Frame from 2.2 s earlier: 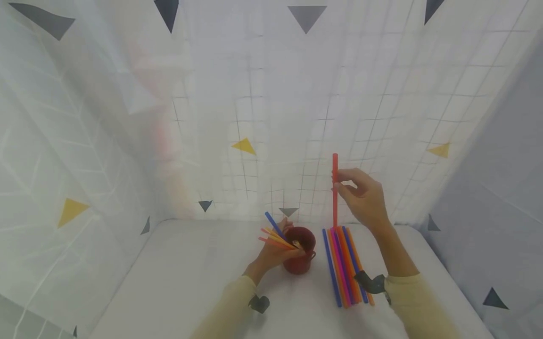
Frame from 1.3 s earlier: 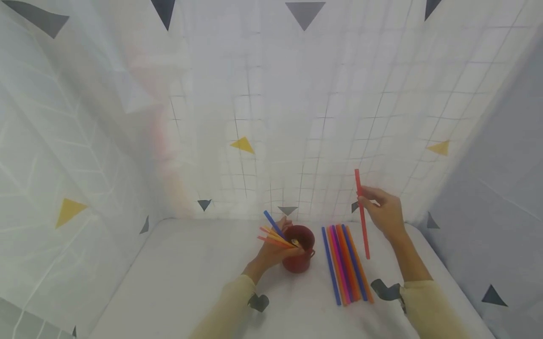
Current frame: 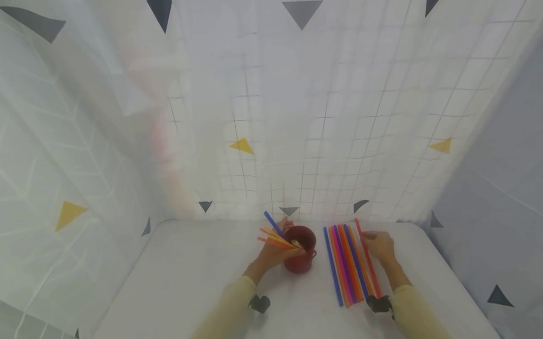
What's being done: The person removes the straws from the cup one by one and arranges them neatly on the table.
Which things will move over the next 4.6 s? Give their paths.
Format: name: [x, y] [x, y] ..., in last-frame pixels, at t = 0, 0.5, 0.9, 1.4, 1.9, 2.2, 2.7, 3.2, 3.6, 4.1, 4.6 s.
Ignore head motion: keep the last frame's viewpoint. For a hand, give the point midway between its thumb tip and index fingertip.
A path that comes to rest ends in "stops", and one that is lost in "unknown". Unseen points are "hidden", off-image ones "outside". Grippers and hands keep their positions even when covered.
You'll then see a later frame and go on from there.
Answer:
right hand: [370, 237] [368, 241] [367, 242] [367, 241] [360, 224] [348, 214] [321, 209] [296, 216] [286, 224] [283, 229] [282, 229]

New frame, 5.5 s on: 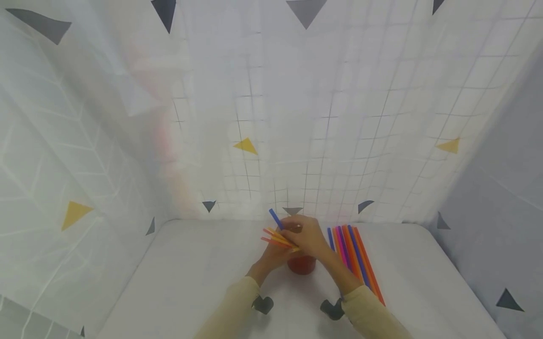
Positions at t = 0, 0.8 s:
blue straw: [282, 226] [292, 217]
right hand: [286, 228] [297, 210]

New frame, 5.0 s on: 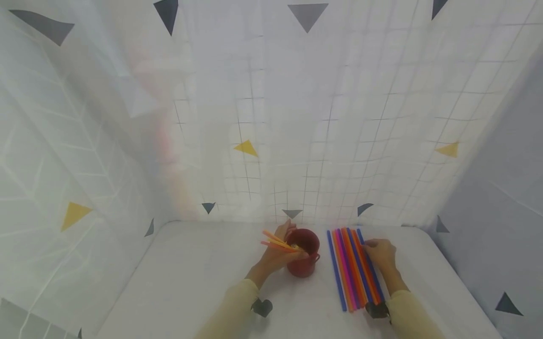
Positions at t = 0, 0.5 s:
right hand: [372, 245] [363, 233]

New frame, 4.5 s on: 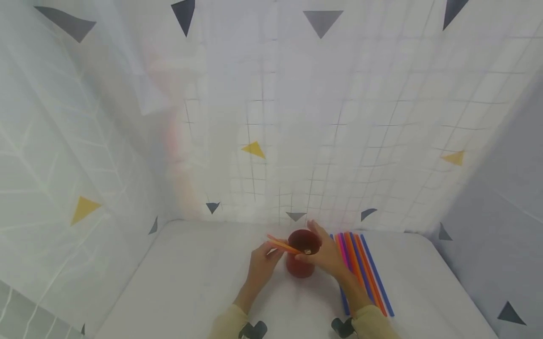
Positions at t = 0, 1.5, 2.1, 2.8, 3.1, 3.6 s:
thin yellow straw: [288, 246] [288, 245] [278, 237] [243, 216] [241, 227] [252, 253]
left hand: [290, 246] [290, 246] [277, 236] [244, 214] [242, 217] [255, 232]

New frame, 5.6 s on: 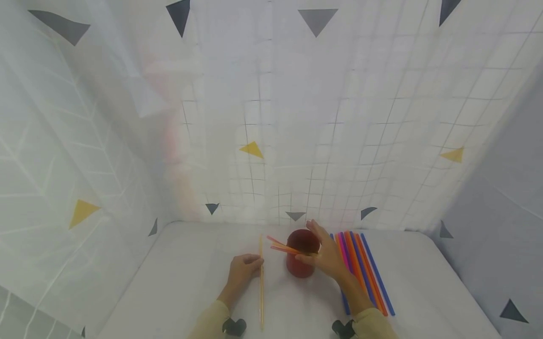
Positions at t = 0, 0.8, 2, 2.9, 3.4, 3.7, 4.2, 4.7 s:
left hand: [267, 259] [269, 261] [268, 256] [282, 243] [287, 243] [288, 244] [288, 244] [281, 240]

